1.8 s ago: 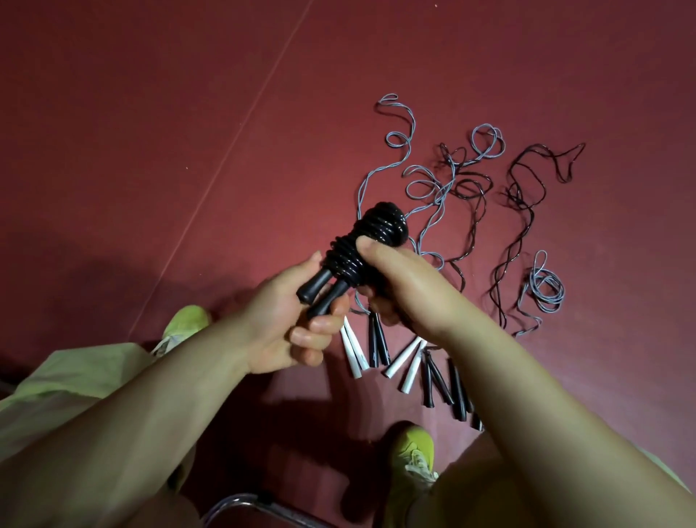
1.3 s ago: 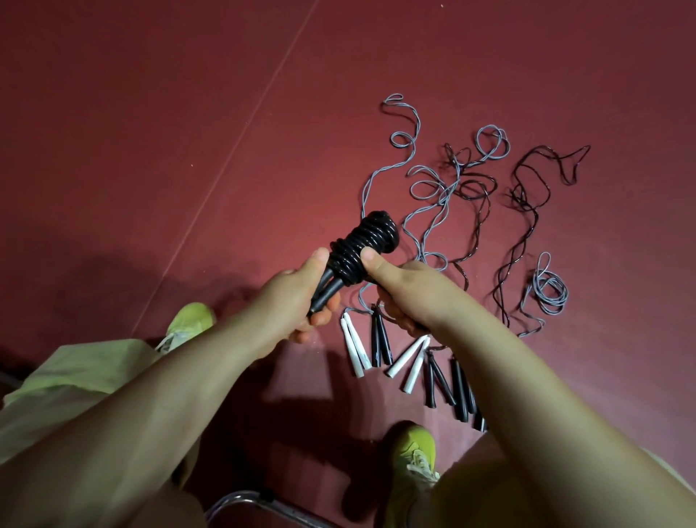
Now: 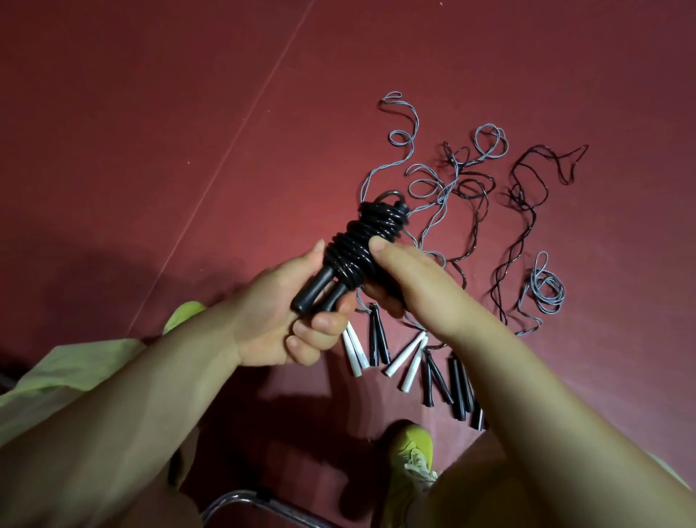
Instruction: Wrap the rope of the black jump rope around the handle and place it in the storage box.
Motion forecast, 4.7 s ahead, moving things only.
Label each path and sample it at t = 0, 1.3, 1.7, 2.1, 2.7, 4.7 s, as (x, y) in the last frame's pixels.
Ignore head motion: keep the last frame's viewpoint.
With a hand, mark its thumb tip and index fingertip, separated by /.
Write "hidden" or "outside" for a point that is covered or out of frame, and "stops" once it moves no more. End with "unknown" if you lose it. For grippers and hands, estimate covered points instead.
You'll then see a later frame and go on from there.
black jump rope: (352, 255) (357, 267) (349, 264) (350, 263) (351, 295) (348, 298)
left hand: (332, 233)/(347, 308) (339, 244)/(356, 331) (332, 243)/(330, 314) (342, 261)/(317, 304) (361, 285)/(360, 303) (352, 296)/(374, 235)
right hand: (365, 240)/(377, 276) (361, 262)/(356, 273) (363, 250)/(373, 299) (358, 248)/(362, 299) (359, 275)/(366, 296) (407, 243)/(397, 252)

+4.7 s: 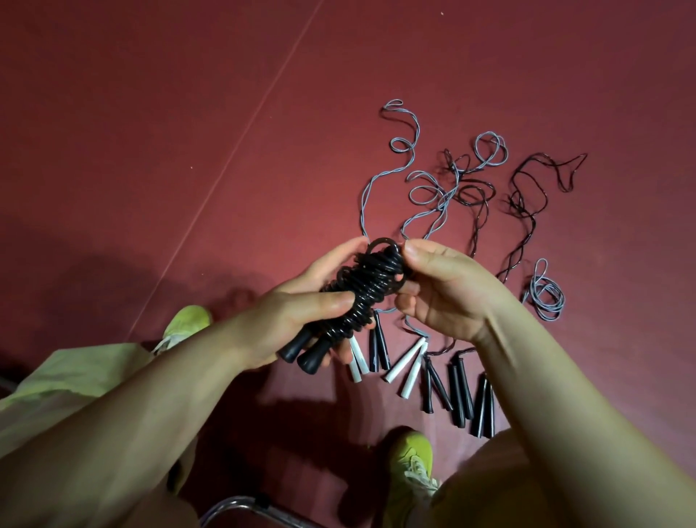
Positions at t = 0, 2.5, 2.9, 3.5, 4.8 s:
black jump rope: (350, 305) (324, 350) (321, 351) (318, 353) outside
right hand: (409, 251)/(399, 259) (363, 287)/(342, 298) unknown

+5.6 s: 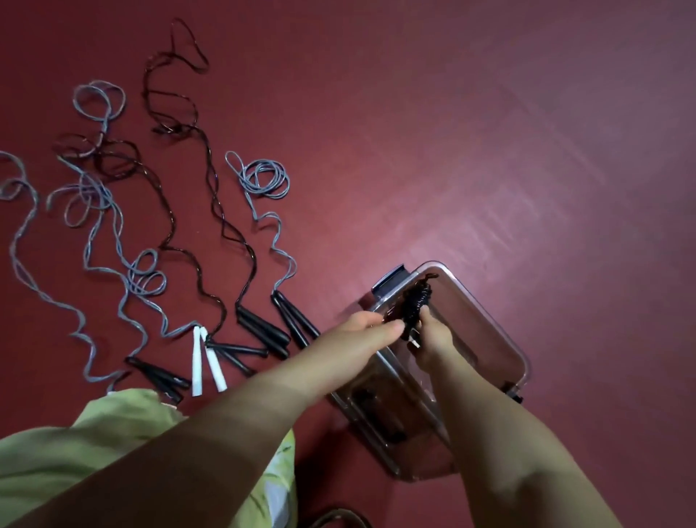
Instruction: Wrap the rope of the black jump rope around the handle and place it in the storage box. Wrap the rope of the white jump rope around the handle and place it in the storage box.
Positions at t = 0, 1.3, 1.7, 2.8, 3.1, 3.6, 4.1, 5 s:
white-handled jump rope with gray cord: (180, 394) (180, 394) (175, 398) outside outside outside outside outside
left hand: (403, 324)/(391, 319) outside/(33, 442) (54, 469)/(76, 461) unknown
right hand: (418, 308)/(406, 318) (25, 411)/(45, 420) (113, 411)/(123, 405) unknown

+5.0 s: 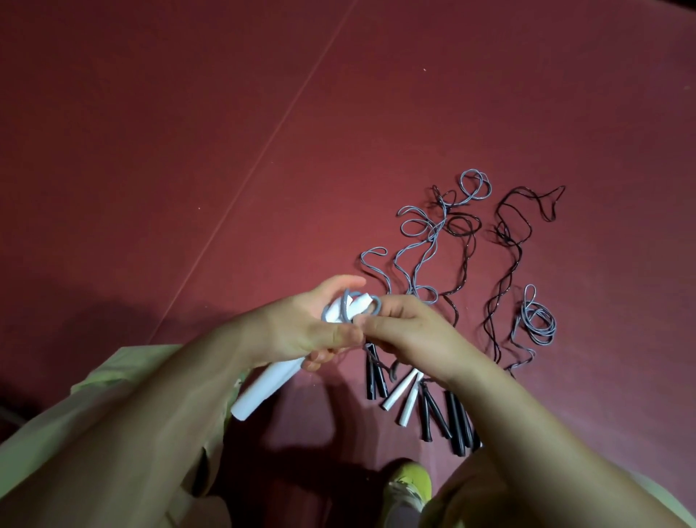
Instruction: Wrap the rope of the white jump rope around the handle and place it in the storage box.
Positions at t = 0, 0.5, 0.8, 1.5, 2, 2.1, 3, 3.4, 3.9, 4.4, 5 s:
white-handled jump rope with gray cord: (321, 337) (333, 327) (331, 326) (320, 309) (387, 362) (369, 334) (346, 299) (344, 314) (379, 356) (352, 303) (355, 305)
left hand: (367, 336)/(374, 288) (362, 325)/(357, 341) (371, 343)/(352, 343) (345, 290)/(335, 318) (431, 366)/(392, 384) (402, 318)/(388, 342) (357, 311)/(352, 318) (355, 330)/(344, 335) (390, 401)/(367, 388) (371, 311)/(362, 324) (363, 301)/(336, 313)
right hand: (357, 318)/(361, 338) (366, 292)/(379, 318) (357, 300)/(388, 341) (383, 328)/(389, 333) (376, 321)/(393, 324) (388, 269)/(381, 294) (381, 275)/(382, 318) (375, 316)/(393, 323) (399, 311)/(394, 314) (368, 271)/(374, 318) (364, 273)/(367, 323)

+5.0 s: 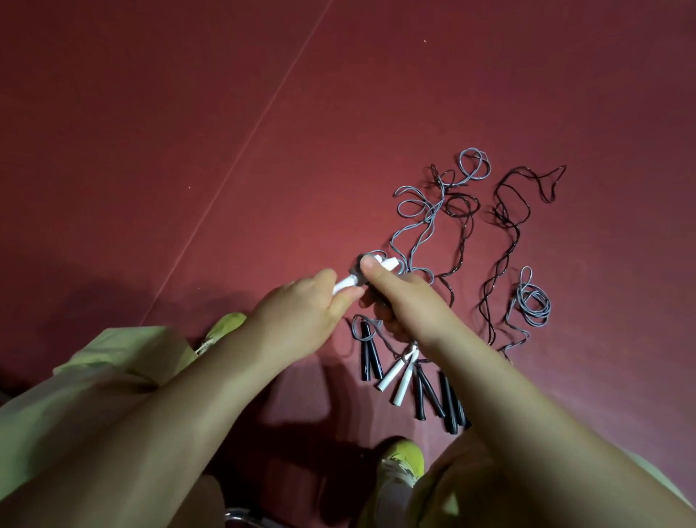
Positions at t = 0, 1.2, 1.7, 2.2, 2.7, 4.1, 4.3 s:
white-handled jump rope with gray cord: (348, 285) (353, 278) (347, 280) (386, 274) (365, 272) (360, 279) (357, 276)
left hand: (357, 282)/(330, 294) (353, 254)/(353, 308) (356, 287)/(325, 289) (368, 272)/(410, 330) (354, 258)/(370, 310) (357, 251)/(369, 316) (352, 254)/(358, 309)
right hand: (358, 252)/(361, 304) (381, 250)/(387, 290) (363, 249)/(364, 297) (400, 252)/(372, 260) (386, 239)/(382, 284) (380, 240)/(393, 280) (381, 244)/(391, 287)

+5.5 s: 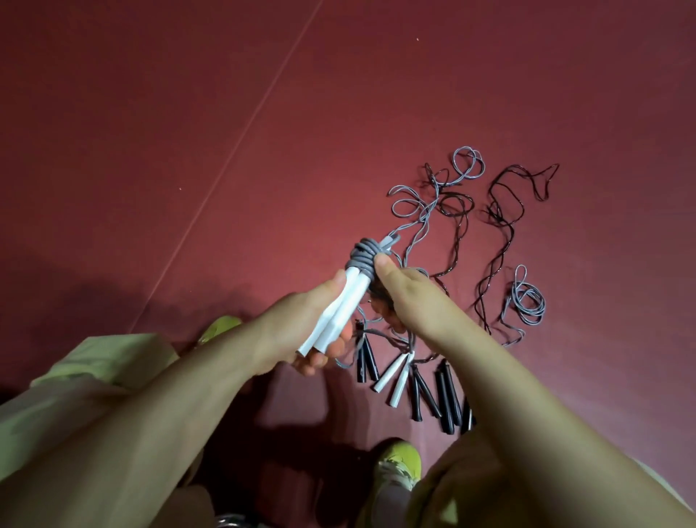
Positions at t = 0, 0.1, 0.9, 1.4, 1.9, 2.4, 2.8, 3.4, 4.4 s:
white-handled jump rope with gray cord: (353, 286) (352, 282) (371, 288) (360, 277) (354, 278) (358, 285) (370, 280) (351, 288) (372, 282)
right hand: (371, 247)/(370, 304) (372, 248)/(378, 304) (379, 263)/(371, 275) (380, 237)/(381, 284) (375, 249)/(378, 300) (358, 255)/(354, 300) (381, 247)/(366, 293) (367, 258)/(391, 311) (387, 249)/(378, 284)

